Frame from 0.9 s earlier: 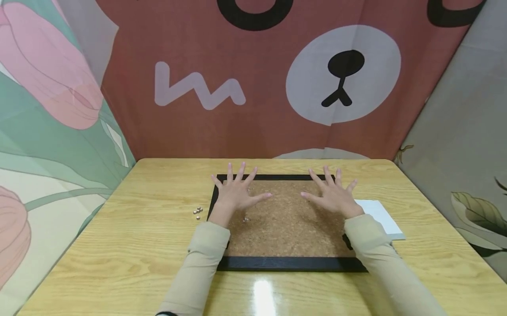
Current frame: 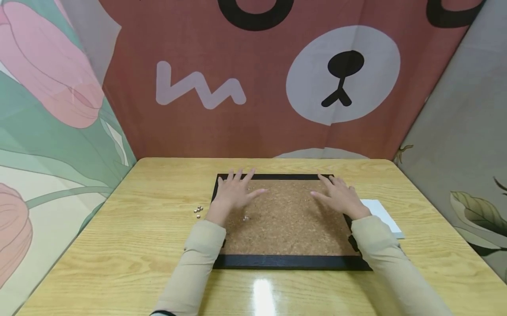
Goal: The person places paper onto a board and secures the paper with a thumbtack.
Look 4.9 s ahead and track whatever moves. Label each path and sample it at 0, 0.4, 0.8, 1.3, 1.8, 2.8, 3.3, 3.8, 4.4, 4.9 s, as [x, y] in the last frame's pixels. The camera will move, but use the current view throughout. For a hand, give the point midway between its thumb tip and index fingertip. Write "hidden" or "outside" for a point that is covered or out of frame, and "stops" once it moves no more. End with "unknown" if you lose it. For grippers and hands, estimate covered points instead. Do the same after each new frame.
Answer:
white note paper: [381, 217] [381, 217] [381, 217] [381, 217] [381, 217] [381, 217] [381, 217] [368, 216] [369, 212] [372, 213]
left hand: [262, 178] [252, 183] [239, 191] [224, 196] [222, 199] stops
right hand: [318, 184] [322, 192] [328, 197] [344, 202] [363, 205] [383, 215] [383, 219] [384, 220] [390, 212] unknown

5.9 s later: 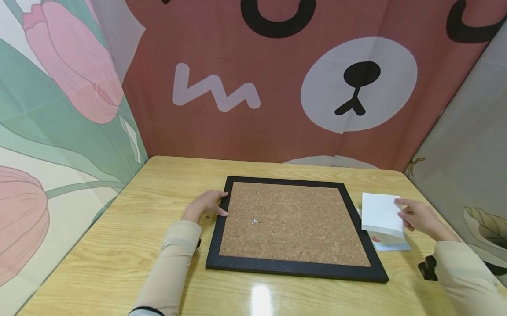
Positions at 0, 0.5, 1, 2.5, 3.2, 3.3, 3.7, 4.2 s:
white note paper: [383, 214] [361, 207] [342, 200] [303, 191] [284, 190] [282, 191] [270, 193] [259, 195]
right hand: [400, 210] [377, 203] [357, 195] [319, 185] [298, 184] [295, 184] [284, 184] [272, 187]

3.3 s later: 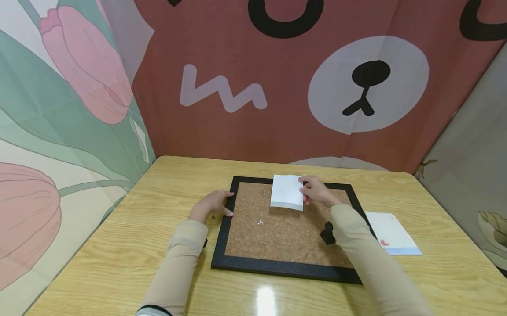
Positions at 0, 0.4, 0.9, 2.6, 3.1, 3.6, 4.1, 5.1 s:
white note paper: [288, 192] [276, 194] [265, 196] [250, 198] stops
right hand: [302, 185] [290, 185] [278, 188] [262, 192] [261, 200] stops

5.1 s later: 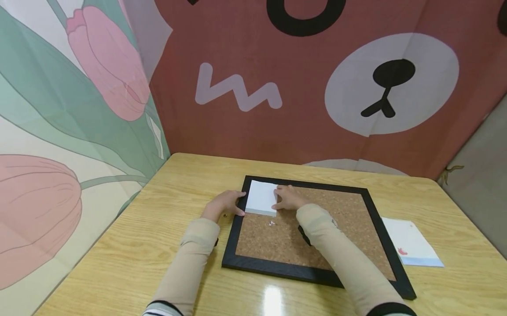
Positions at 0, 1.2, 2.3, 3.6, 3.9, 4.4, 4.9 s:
small metal thumbtack: hidden hidden hidden hidden hidden [249, 202] [257, 186]
left hand: [248, 204] [228, 211] [229, 207] [233, 204] [238, 202] [249, 201] [259, 187]

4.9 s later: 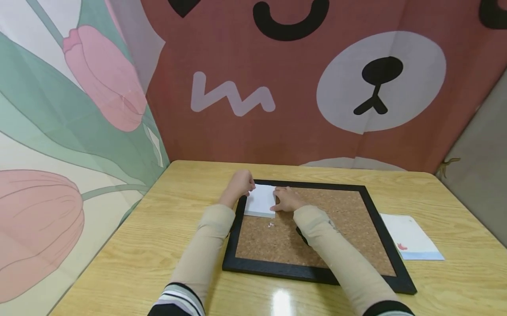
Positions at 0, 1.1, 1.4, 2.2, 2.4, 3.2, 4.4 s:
left hand: [255, 189] [263, 187] [263, 190] [265, 188] [264, 189] [265, 189] [260, 199]

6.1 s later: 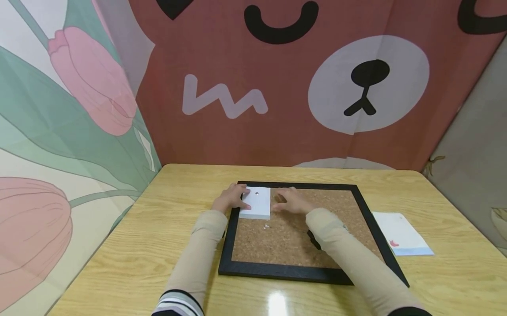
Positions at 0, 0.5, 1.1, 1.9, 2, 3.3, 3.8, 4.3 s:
right hand: [276, 203] [287, 198] [302, 196] [329, 198] [332, 198] [390, 214] [399, 228] [399, 232]

